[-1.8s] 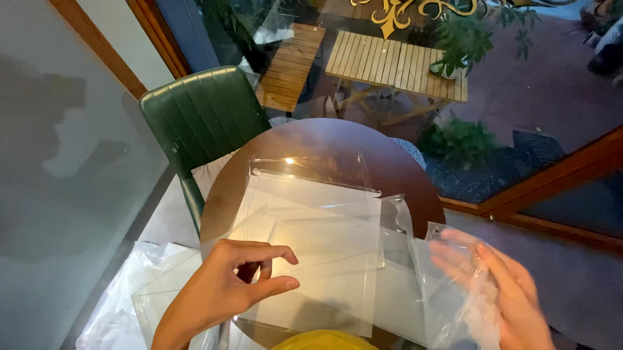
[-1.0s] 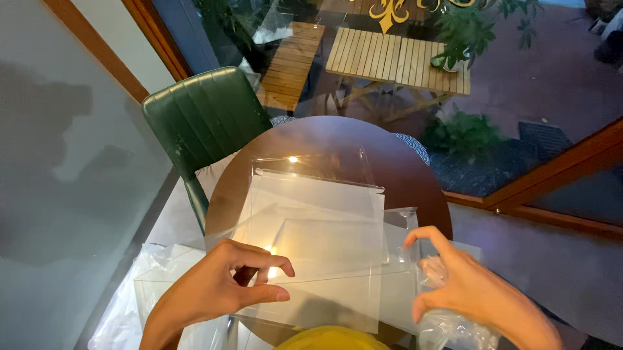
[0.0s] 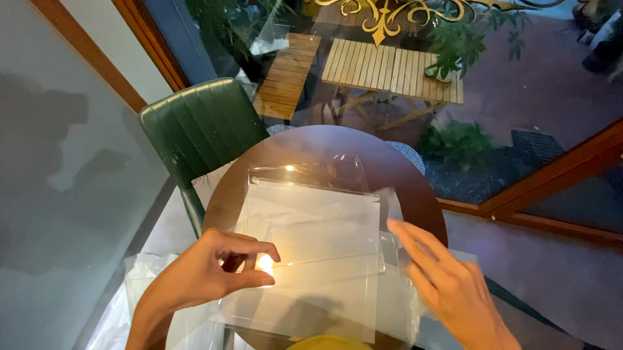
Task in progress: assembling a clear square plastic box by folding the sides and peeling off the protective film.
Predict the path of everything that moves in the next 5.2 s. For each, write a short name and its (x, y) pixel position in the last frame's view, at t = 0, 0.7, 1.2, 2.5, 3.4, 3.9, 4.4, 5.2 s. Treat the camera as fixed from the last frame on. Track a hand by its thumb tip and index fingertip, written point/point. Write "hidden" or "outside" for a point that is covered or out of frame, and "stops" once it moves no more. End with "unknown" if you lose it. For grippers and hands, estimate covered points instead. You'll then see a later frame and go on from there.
clear square plastic box: (282, 272) (279, 278) (276, 281) (272, 278) (280, 282) (281, 284) (277, 280) (283, 285)
large crumpled protective film: (419, 306) (393, 337) (394, 331) (386, 320) (392, 335) (400, 330) (392, 321) (396, 293)
left hand: (275, 279)/(277, 269) (381, 316)/(366, 298) (373, 313)/(359, 311) (365, 320)/(353, 313) (371, 325)/(359, 318) (362, 316)/(350, 313) (362, 310)/(349, 309) (364, 297)/(350, 300)
right hand: (424, 254)/(425, 271) (375, 289)/(377, 278) (382, 276)/(379, 274) (383, 259)/(381, 251) (361, 279)/(363, 288) (384, 293)/(389, 302) (374, 284)/(360, 256) (374, 260)/(384, 253)

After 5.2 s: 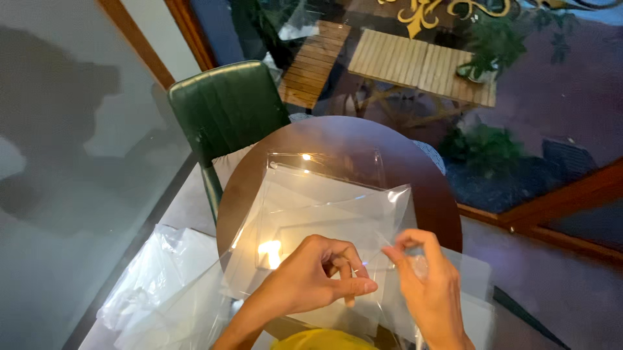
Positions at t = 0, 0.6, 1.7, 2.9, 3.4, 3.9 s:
clear square plastic box: (297, 264) (322, 256) (292, 279) (297, 266) (277, 288) (302, 287)
large crumpled protective film: (407, 287) (430, 257) (451, 289) (457, 271) (428, 283) (507, 279)
left hand: (376, 285)/(362, 287) (386, 287)/(369, 295) (278, 247)/(267, 241) (225, 249)/(229, 236) (264, 288)/(249, 283) (253, 280)/(235, 277)
right hand: (388, 253)/(399, 246) (432, 212)/(413, 231) (443, 217)/(429, 224) (479, 202)/(451, 221) (465, 212)/(452, 242) (567, 191)/(552, 231)

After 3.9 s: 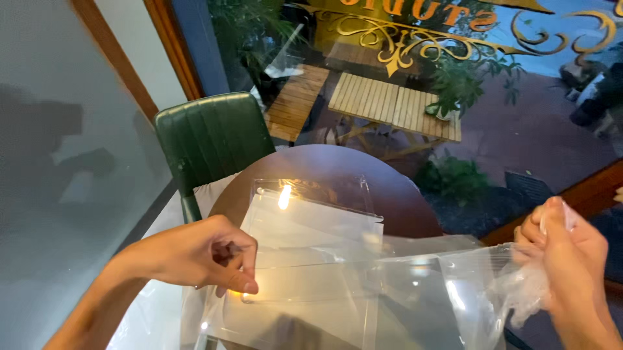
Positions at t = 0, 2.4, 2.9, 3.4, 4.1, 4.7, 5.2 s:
clear square plastic box: (311, 297) (322, 211) (315, 241) (301, 243) (304, 251) stops
large crumpled protective film: (506, 282) hidden hidden outside hidden hidden hidden
left hand: (258, 291)/(240, 288) (319, 166)/(321, 167) (286, 286)/(282, 285) (288, 326)/(285, 326) (263, 296)/(267, 283) outside outside

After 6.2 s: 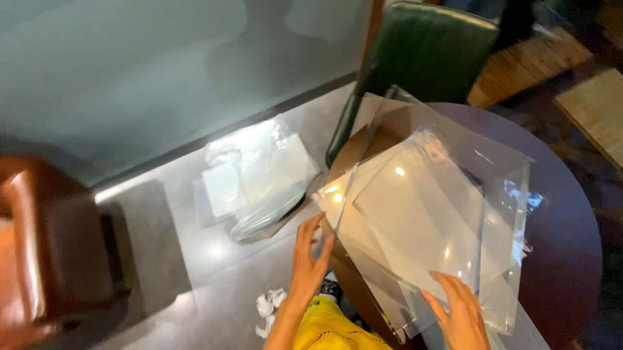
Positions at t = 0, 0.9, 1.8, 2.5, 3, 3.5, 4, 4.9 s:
clear square plastic box: (433, 209) (432, 195) (439, 193) (426, 188) (425, 194) (419, 183) (411, 197) (411, 197)
narrow protective film strip: hidden hidden (445, 264) (502, 299) outside outside (474, 276) (422, 278)
left hand: (330, 239)/(325, 217) (387, 232)/(381, 221) (414, 246)/(408, 251) (404, 231)/(394, 234) (402, 230)/(393, 233) (374, 224)/(366, 225) (447, 278)/(458, 269) (418, 268)/(444, 268)
right hand: (425, 296)/(430, 276) (409, 264)/(429, 266) (455, 271)/(449, 267) (535, 317)/(545, 322) outside outside (510, 282)/(503, 275) (422, 276)/(418, 271)

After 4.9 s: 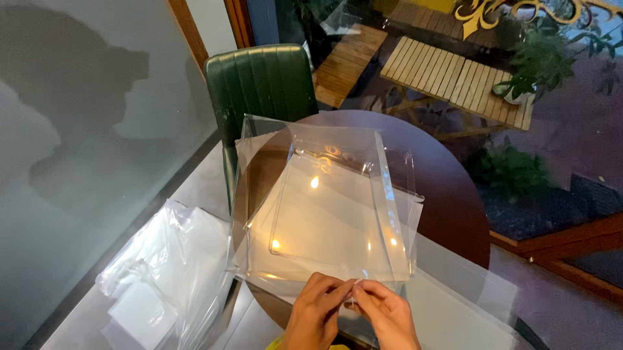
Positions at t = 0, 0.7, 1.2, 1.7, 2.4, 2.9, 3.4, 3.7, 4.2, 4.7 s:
clear square plastic box: (319, 202) (319, 202) (319, 202) (319, 202) (319, 202) (319, 202) (319, 202) (331, 210) (310, 206) (295, 192)
narrow protective film strip: (351, 297) (338, 303) (243, 327) hidden hidden hidden hidden hidden hidden hidden
left hand: (338, 295)/(356, 281) (316, 317)/(339, 291) (239, 335)/(245, 320) outside outside outside (291, 285)/(286, 265) (315, 291)/(305, 293) (311, 262)/(315, 233) (345, 240)/(344, 226)
right hand: (355, 290)/(350, 286) (342, 294)/(334, 295) (342, 291)/(333, 290) (359, 272)/(355, 270) (346, 276)/(346, 279) (368, 284)/(367, 270) (360, 292)/(358, 278) (425, 287)/(402, 268) (365, 254)/(369, 260) (329, 209)/(316, 208)

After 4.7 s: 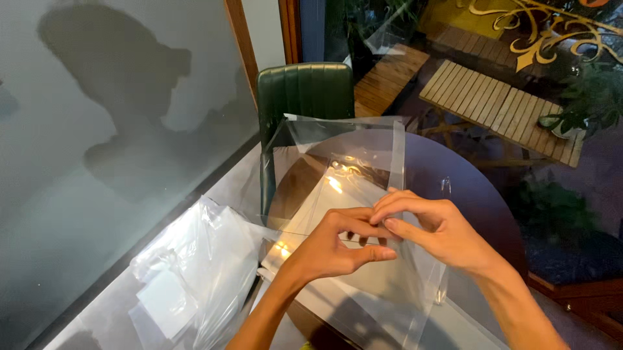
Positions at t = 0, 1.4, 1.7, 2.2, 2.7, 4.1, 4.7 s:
left hand: (398, 256)/(398, 243) (385, 253)/(392, 248) (383, 251)/(390, 248) (386, 249)/(394, 248) (390, 255)/(399, 258) (396, 261)/(405, 260) (381, 258)/(387, 263)
right hand: (385, 224)/(372, 222) (385, 237)/(373, 230) (380, 236)/(367, 228) (393, 240)/(391, 239) (409, 240)/(407, 243) (396, 242)/(395, 245) (452, 221)/(443, 226)

